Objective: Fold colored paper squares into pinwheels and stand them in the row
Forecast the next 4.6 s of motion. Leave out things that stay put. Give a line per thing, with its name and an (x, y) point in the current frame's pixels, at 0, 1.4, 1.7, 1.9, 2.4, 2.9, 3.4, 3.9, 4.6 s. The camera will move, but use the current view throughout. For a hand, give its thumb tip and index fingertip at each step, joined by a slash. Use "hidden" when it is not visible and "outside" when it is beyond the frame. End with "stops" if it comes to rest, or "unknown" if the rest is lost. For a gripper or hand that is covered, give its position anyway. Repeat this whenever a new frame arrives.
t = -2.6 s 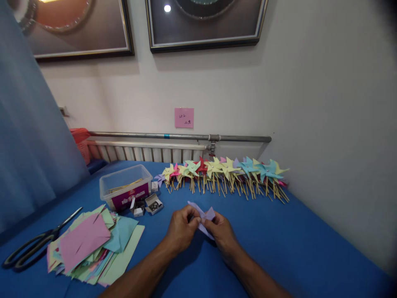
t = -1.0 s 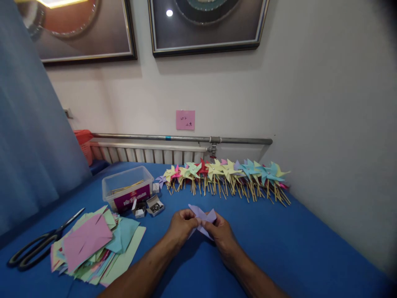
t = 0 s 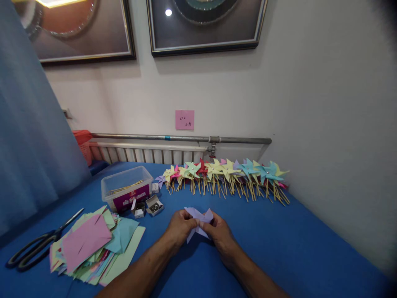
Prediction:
purple paper pinwheel: (199, 221) (199, 220) (200, 220) (200, 219) (201, 219) (202, 217) (202, 216) (203, 215) (205, 214)
thin wooden stick: hidden hidden hidden (149, 169) (184, 206) (188, 215) (187, 208) (192, 214) (193, 222)
left hand: (201, 221)/(200, 221) (139, 180)/(133, 183) unknown
right hand: (198, 218)/(199, 217) (200, 219)/(200, 218) (200, 220)/(200, 217) (200, 219)/(200, 217) (201, 217)/(200, 213) (201, 217)/(202, 213) (202, 215)/(204, 213) stops

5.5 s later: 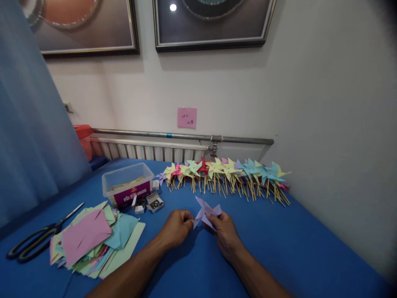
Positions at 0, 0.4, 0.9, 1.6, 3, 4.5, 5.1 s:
purple paper pinwheel: (206, 213) (206, 213) (206, 213) (206, 213) (198, 199) (194, 193) (193, 193)
thin wooden stick: hidden hidden hidden hidden (188, 230) (192, 224) (193, 222)
left hand: (191, 223)/(192, 227) (191, 222)/(193, 227) (191, 223)/(193, 227) (193, 222)/(194, 228) (194, 219)/(192, 221) (198, 214)/(194, 221) (197, 217)/(193, 220)
right hand: (205, 211)/(205, 210) (205, 211)/(205, 209) (205, 211)/(205, 211) (205, 212)/(205, 210) (199, 219)/(202, 230) (194, 234)/(193, 238) (197, 233)/(195, 237)

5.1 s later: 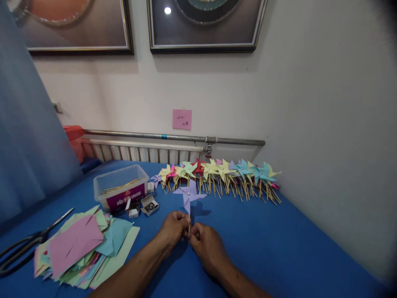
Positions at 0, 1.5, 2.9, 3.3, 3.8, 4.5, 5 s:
purple paper pinwheel: (189, 195) (207, 164) stops
thin wooden stick: (189, 223) (206, 180) hidden hidden hidden hidden hidden
pink paper square: (75, 244) (75, 244) (75, 244) (79, 238) (85, 236) (198, 215) (197, 222)
left hand: (193, 219)/(189, 222) (196, 224)/(193, 226) (142, 228)/(143, 229) (82, 258)/(85, 248) (92, 251)/(93, 246) (191, 201)/(185, 208) (193, 209)/(186, 214)
right hand: (193, 235)/(191, 239) (207, 185)/(206, 189) (191, 221)/(197, 235) (189, 221)/(196, 235) (188, 221)/(196, 236) (214, 205)/(195, 204) (200, 214)/(198, 211)

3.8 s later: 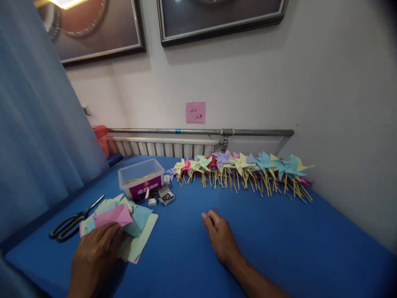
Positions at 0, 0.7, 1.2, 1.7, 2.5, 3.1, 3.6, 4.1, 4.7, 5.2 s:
pink paper square: (113, 218) (211, 206) (210, 213) (209, 216) (211, 215) (214, 216) (215, 216) (215, 214) (210, 217) (209, 216)
left hand: (119, 231)/(120, 227) (204, 193)/(199, 200) (206, 201)/(200, 206) (207, 201)/(200, 206) (206, 201)/(200, 204) (203, 210)/(209, 210) (202, 211)/(211, 213) (206, 213)/(211, 210) (211, 213)/(202, 214) (208, 212)/(200, 213)
right hand: (202, 213)/(210, 227) (229, 199)/(209, 197) (214, 206)/(212, 203) (212, 206)/(206, 206) (210, 209)/(208, 208) (212, 208)/(209, 209) (211, 209)/(207, 208) (212, 209)/(210, 208) (207, 211)/(206, 212) (210, 208)/(206, 209)

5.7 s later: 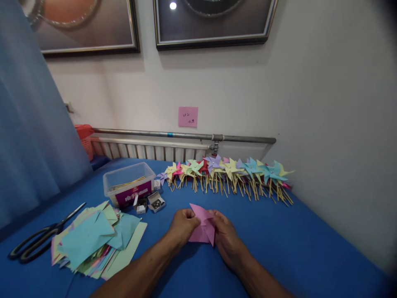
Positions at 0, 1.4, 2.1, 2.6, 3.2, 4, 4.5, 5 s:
pink paper square: (202, 224) (202, 228) (204, 229) (202, 226) (195, 216) (199, 220) stops
left hand: (201, 220)/(193, 221) (201, 221)/(194, 222) (205, 222)/(195, 223) (200, 222)/(195, 221) (194, 213)/(192, 213) (200, 217)/(196, 217) stops
right hand: (209, 210)/(207, 215) (201, 217)/(204, 219) (202, 218)/(205, 218) (202, 220)/(205, 216) (207, 216)/(205, 202) (203, 215)/(205, 224) stops

